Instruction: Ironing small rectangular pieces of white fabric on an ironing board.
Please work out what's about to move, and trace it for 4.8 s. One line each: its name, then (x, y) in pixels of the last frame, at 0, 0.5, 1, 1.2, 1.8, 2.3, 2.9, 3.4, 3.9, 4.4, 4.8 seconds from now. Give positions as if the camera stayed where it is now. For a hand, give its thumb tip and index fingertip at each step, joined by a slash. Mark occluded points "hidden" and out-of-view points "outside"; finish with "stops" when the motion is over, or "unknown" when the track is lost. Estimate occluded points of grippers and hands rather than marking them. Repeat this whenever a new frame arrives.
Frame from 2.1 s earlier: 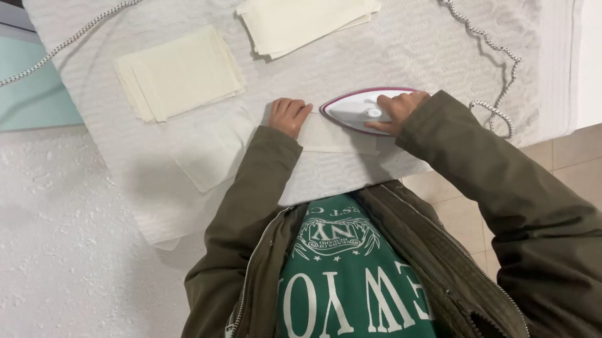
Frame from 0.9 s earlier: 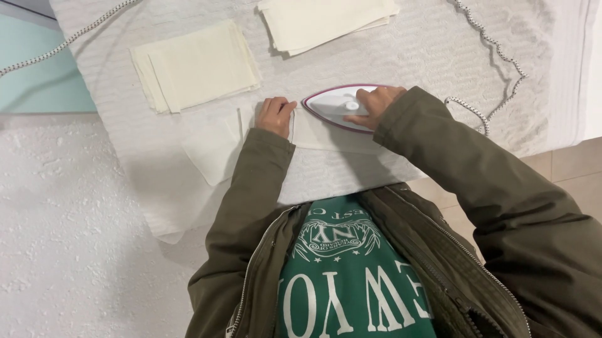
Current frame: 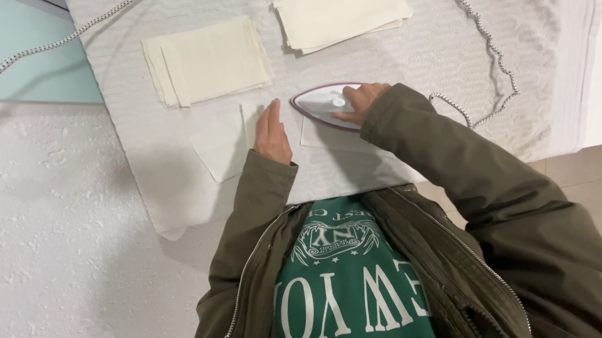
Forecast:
white and magenta iron: (337, 105) (370, 115) (408, 122) (410, 123) (408, 124) (408, 124) (409, 123) (412, 124) (422, 143) (380, 139) (349, 132)
narrow white fabric rectangle: (337, 135) (337, 135) (337, 135) (337, 135) (337, 135) (337, 135) (337, 135) (337, 135) (337, 135) (337, 135) (321, 126)
left hand: (281, 126)/(275, 101) (320, 133)/(305, 105) (328, 134)/(309, 106) (363, 142)/(357, 107) (362, 145)/(357, 112) (361, 144)/(357, 111) (360, 144)/(354, 110) (358, 143)/(353, 111) (357, 141)/(350, 109) (337, 134)/(323, 103) (299, 111)/(303, 97)
right hand: (333, 119)/(350, 104) (368, 126)/(385, 111) (406, 129)/(428, 120) (409, 130)/(432, 121) (406, 131)/(430, 124) (407, 138)/(430, 121) (431, 143)/(425, 111) (417, 132)/(435, 117) (428, 155)/(437, 152) (386, 145)/(395, 149) (356, 139)/(366, 139)

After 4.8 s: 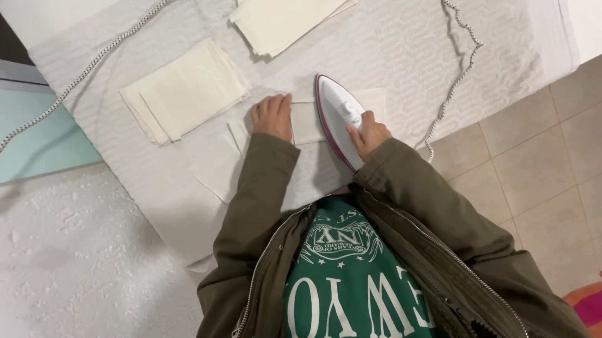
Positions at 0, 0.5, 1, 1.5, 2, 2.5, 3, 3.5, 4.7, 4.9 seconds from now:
white and magenta iron: (342, 120) (328, 118) (309, 111) (307, 110) (311, 111) (309, 112) (313, 118) (331, 118) (390, 113) (389, 107)
narrow white fabric rectangle: (310, 122) (361, 100) (369, 94) stops
left hand: (287, 111)/(289, 96) (278, 108)/(282, 103) (273, 112)/(278, 100) (268, 119)/(275, 100) (266, 144)/(264, 117) (264, 143)/(264, 115) (268, 145)/(267, 115) (301, 113)/(287, 86) stops
right hand: (350, 126)/(362, 123) (333, 126)/(345, 121) (313, 121)/(326, 116) (310, 121)/(324, 116) (312, 123)/(326, 116) (312, 123)/(325, 118) (313, 127)/(327, 123) (332, 128)/(347, 126) (393, 119)/(405, 120) (393, 115)/(407, 117)

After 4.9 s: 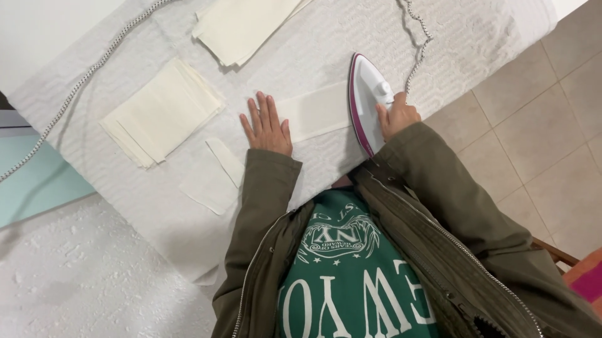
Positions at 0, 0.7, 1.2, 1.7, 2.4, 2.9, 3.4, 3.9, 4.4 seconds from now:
white and magenta iron: (372, 102) (380, 103) (337, 120) (302, 116) (410, 85) (452, 56) stops
narrow white fabric rectangle: (315, 113) (315, 113) (315, 113) (315, 113) (315, 113) (309, 141) (285, 99) (216, 7) (217, 0)
wide white fabric rectangle: (213, 177) (213, 177) (213, 177) (213, 177) (213, 177) (213, 177) (213, 177) (213, 177) (174, 174)
left hand: (285, 120)/(267, 97) (286, 121)/(267, 97) (281, 144)/(260, 119) (278, 175)/(277, 150) (278, 128)/(267, 108) (275, 118)/(265, 114) (258, 92)/(252, 89) (193, 49)/(174, 29) (237, 136)/(223, 142)
right hand: (381, 107)/(396, 107) (388, 104)/(402, 101) (349, 124)/(361, 117) (310, 120)/(324, 114) (428, 85)/(444, 71) (364, 93)/(364, 84) (355, 61)/(361, 55) outside (360, 61)/(364, 44)

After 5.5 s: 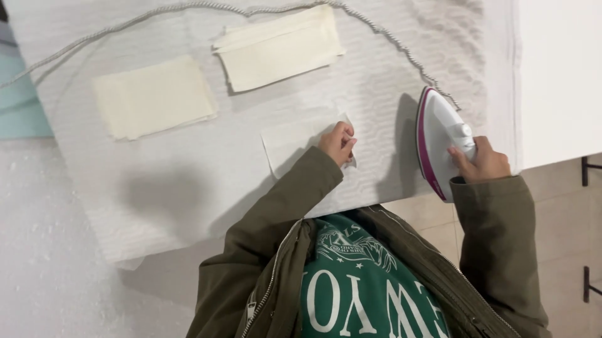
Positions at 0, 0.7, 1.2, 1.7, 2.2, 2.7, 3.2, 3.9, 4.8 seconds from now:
white and magenta iron: (446, 141) (375, 130) (352, 136) (326, 141) (323, 143) (348, 134) (372, 119) (387, 123) (325, 138)
wide white fabric rectangle: (301, 144) (341, 132) (367, 114) stops
left hand: (356, 140)/(351, 135) (289, 139)/(276, 132) (298, 139)/(292, 124) (291, 140)/(291, 121) (273, 136)/(274, 126) (282, 129)/(272, 116) (336, 145)/(332, 116) (335, 144)/(332, 116) (274, 138)/(264, 115)
right hand: (450, 149)/(468, 145) (379, 139)/(393, 138) (354, 148)/(367, 146) (329, 154)/(340, 149) (326, 155)/(339, 149) (350, 142)/(360, 143) (374, 126)/(390, 126) (390, 128)/(401, 131) (328, 146)/(342, 140)

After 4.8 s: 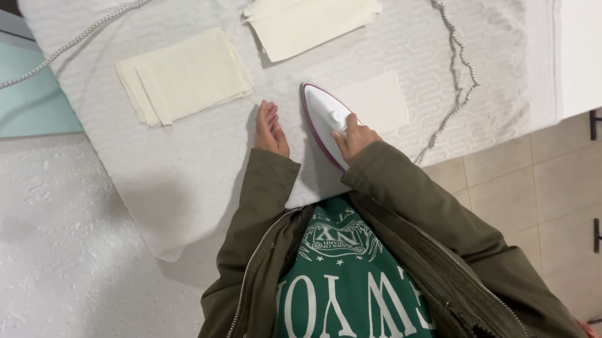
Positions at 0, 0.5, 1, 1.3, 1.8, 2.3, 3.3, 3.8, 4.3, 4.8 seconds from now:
white and magenta iron: (330, 124) (440, 96) (528, 61) (528, 61) (528, 61) (528, 61) (528, 61) (528, 61) (528, 61) (514, 40)
wide white fabric rectangle: (371, 103) (371, 103) (386, 117) (392, 118) (391, 114) (379, 120) (374, 109) (355, 101) stops
left hand: (276, 126)/(265, 101) (320, 139)/(314, 107) (314, 116)/(300, 103) (323, 115)/(317, 111) (334, 118)/(318, 98) (316, 125)/(302, 104) (300, 103)/(303, 93) (373, 102)/(383, 77) (366, 108)/(384, 79) (367, 116)/(388, 81)
right hand: (334, 131)/(349, 124) (442, 96)/(459, 91) (403, 89)/(413, 71) (398, 91)/(406, 83) (401, 107)/(406, 78) (403, 99)/(405, 91) (399, 78)/(400, 73) (398, 85)/(397, 79) (397, 85)/(395, 78) (480, 48)/(499, 27)

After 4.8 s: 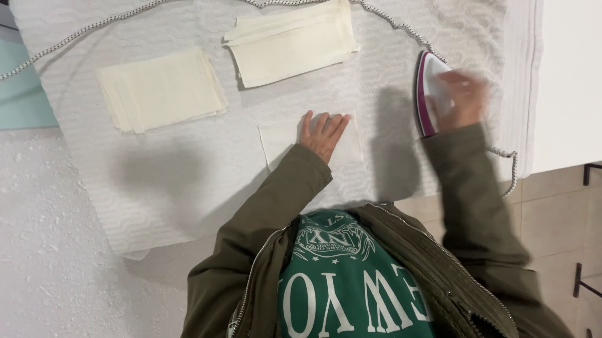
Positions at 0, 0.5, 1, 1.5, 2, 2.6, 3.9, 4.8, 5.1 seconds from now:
white and magenta iron: (438, 94) (411, 124) (396, 121) (390, 116) (380, 115) (362, 116) (325, 116) (283, 124) (286, 123)
wide white fabric rectangle: (287, 140) (287, 140) (336, 146) (334, 147) (328, 149) (317, 150) (305, 149) (303, 154) (303, 154)
left hand: (326, 144)/(346, 114) (326, 139)/(347, 116) (328, 126)/(332, 120) (321, 129)/(328, 120) (311, 137)/(321, 123) (289, 139)/(299, 125) (255, 136)/(260, 129) (236, 139)/(234, 130) (239, 137)/(238, 131)
right hand: (423, 94)/(439, 78) (415, 131)/(432, 111) (396, 135)/(411, 116) (391, 134)/(402, 108) (382, 133)/(394, 105) (363, 134)/(376, 110) (331, 133)/(344, 107) (286, 136)/(302, 115) (294, 139)/(305, 116)

